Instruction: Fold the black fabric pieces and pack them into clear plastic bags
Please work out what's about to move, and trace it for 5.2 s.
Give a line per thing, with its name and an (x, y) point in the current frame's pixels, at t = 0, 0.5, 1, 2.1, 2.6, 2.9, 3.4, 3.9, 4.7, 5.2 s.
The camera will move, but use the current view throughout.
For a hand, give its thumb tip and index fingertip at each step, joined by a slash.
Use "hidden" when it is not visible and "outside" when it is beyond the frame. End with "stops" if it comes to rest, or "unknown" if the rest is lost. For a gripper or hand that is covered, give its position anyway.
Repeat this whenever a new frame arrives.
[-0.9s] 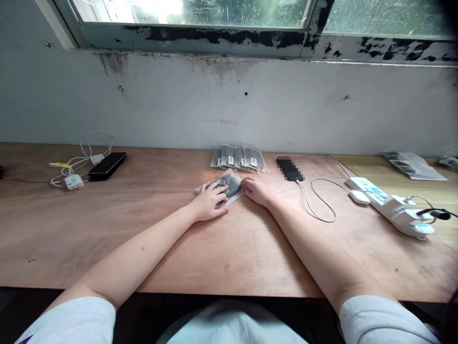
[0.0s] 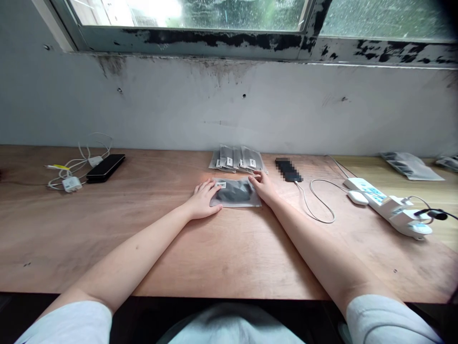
clear plastic bag: (235, 193) (234, 178) (235, 174) (260, 197) (269, 200) (281, 198) stops
black fabric piece: (234, 193) (234, 181) (230, 185) (228, 201) (222, 198) (222, 202) (227, 207) (223, 213) (225, 237) (222, 233)
left hand: (221, 206)/(222, 187) (214, 190)/(202, 168) (221, 189)/(216, 171) (224, 214)/(231, 198) (214, 195)/(216, 189) (214, 203)/(219, 193) (204, 187)/(210, 182) (212, 196)/(217, 194) (219, 197)/(216, 200) (224, 197)/(221, 197)
right hand: (250, 178)/(252, 173) (255, 170)/(258, 162) (264, 165)/(269, 159) (245, 189)/(250, 184) (254, 185)/(259, 177) (251, 191)/(245, 177) (244, 186)/(244, 176) (241, 201)/(231, 197) (226, 210)/(223, 193) (227, 209)/(220, 186)

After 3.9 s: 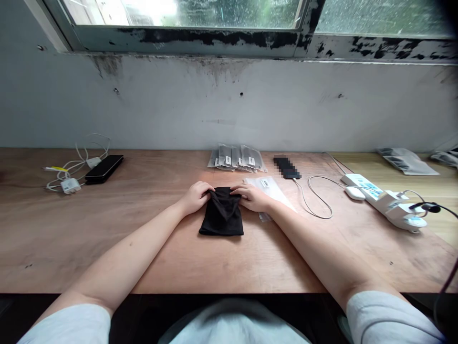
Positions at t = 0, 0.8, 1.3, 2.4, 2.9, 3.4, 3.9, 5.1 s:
black fabric piece: (223, 211) (224, 234) (221, 230) (218, 221) (217, 229) (222, 226) (229, 214) (226, 213)
left hand: (211, 194)/(216, 193) (218, 196)/(215, 198) (222, 195)/(220, 196) (216, 208)/(217, 194) (221, 201)/(218, 186) (224, 198)/(222, 182) (230, 190)/(225, 175) (218, 170)/(210, 162)
right hand: (240, 199)/(230, 195) (225, 207)/(221, 191) (226, 207)/(219, 184) (234, 196)/(231, 196) (228, 192)/(229, 181) (226, 198)/(229, 181) (243, 181)/(253, 183) (231, 193)/(233, 182)

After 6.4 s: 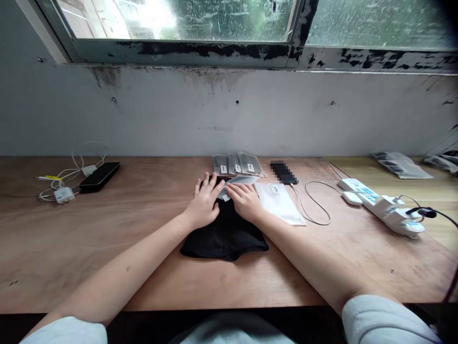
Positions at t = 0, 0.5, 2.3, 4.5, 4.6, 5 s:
clear plastic bag: (235, 184) (234, 188) (224, 187) (283, 205) (283, 206) (277, 204)
black fabric piece: (235, 183) (234, 187) (227, 189) (220, 196) stops
left hand: (217, 201)/(224, 180) (218, 203)/(227, 194) (206, 199)/(205, 189) (205, 195)/(201, 182) stops
right hand: (234, 196)/(223, 188) (226, 207)/(219, 205) unknown

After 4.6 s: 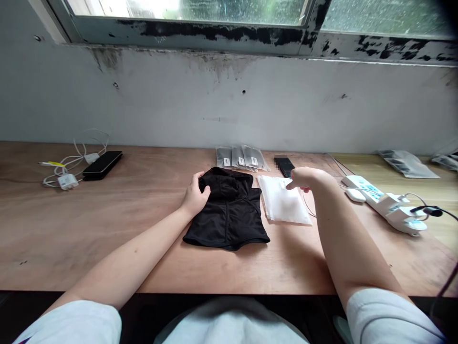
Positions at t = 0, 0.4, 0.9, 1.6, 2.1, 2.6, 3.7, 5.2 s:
black fabric piece: (223, 188) (222, 189) (226, 196) (219, 200) (225, 195) (226, 196) (222, 209) (225, 216)
clear plastic bag: (224, 157) (224, 157) (224, 157) (224, 157) (224, 157) (224, 157) (224, 157) (224, 140)
left hand: (207, 187)/(204, 173) (207, 189)/(205, 173) (218, 195)/(218, 189) (210, 188)/(213, 181) (229, 208)/(231, 197) (221, 193)/(222, 197) (218, 196)/(217, 183) (229, 205)/(231, 194)
right hand: (286, 188)/(291, 182) (258, 180)/(258, 176) (259, 176)/(264, 173) (235, 212)/(222, 189) (229, 204)/(223, 188) (231, 191)/(232, 185) (233, 195)/(234, 183) (232, 148)/(235, 129)

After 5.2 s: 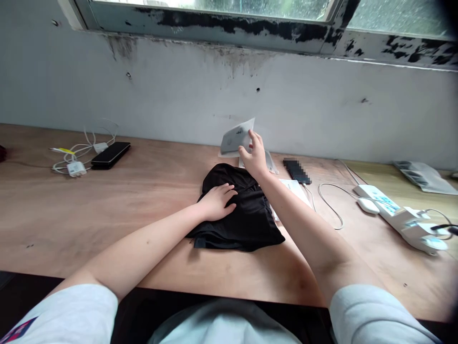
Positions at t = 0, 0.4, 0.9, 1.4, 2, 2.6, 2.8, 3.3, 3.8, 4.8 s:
clear plastic bag: (237, 138) (234, 174) (230, 176) (234, 177) (225, 174) (226, 173) (231, 173) (247, 169) (275, 162) (292, 202)
black fabric piece: (235, 140) (234, 174) (231, 175) (235, 176) (225, 175) (226, 175) (230, 176) (240, 178) (235, 191) (233, 198)
left hand: (235, 205)/(238, 194) (219, 177)/(218, 167) (232, 195)/(237, 188) (226, 187)/(234, 186) (205, 168)/(208, 169) (213, 174)/(206, 167) (213, 179)/(210, 168) (228, 189)/(215, 161) (221, 185)/(220, 167) (218, 182)/(222, 180)
right hand: (242, 146)/(248, 127) (239, 195)/(226, 185) (235, 193)/(234, 195) (237, 191)/(233, 189) (246, 183)/(243, 184) (247, 183)/(248, 183) (258, 173)/(257, 175) (273, 165)/(269, 164) (304, 151)/(305, 143) (271, 186)/(275, 182)

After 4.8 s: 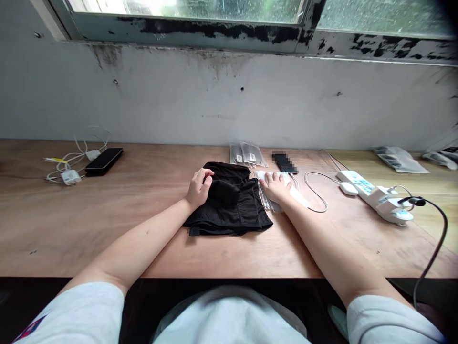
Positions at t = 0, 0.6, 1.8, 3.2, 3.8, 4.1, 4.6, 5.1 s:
black fabric piece: (225, 191) (227, 185) (225, 167) (231, 203) stops
clear plastic bag with black fabric: (236, 153) (236, 153) (236, 153) (236, 153) (236, 153) (236, 152) (235, 152) (228, 139)
left hand: (210, 178)/(214, 176) (239, 206)/(224, 206) (227, 167)/(229, 169) (230, 190)/(225, 178) (230, 191)/(225, 178) unknown
right hand: (261, 179)/(265, 175) (238, 182)/(233, 181) (222, 181)/(224, 152) (251, 168)/(249, 167) (237, 171)/(234, 166) (237, 165)/(236, 162) (231, 164)/(233, 162) (232, 153)/(231, 135)

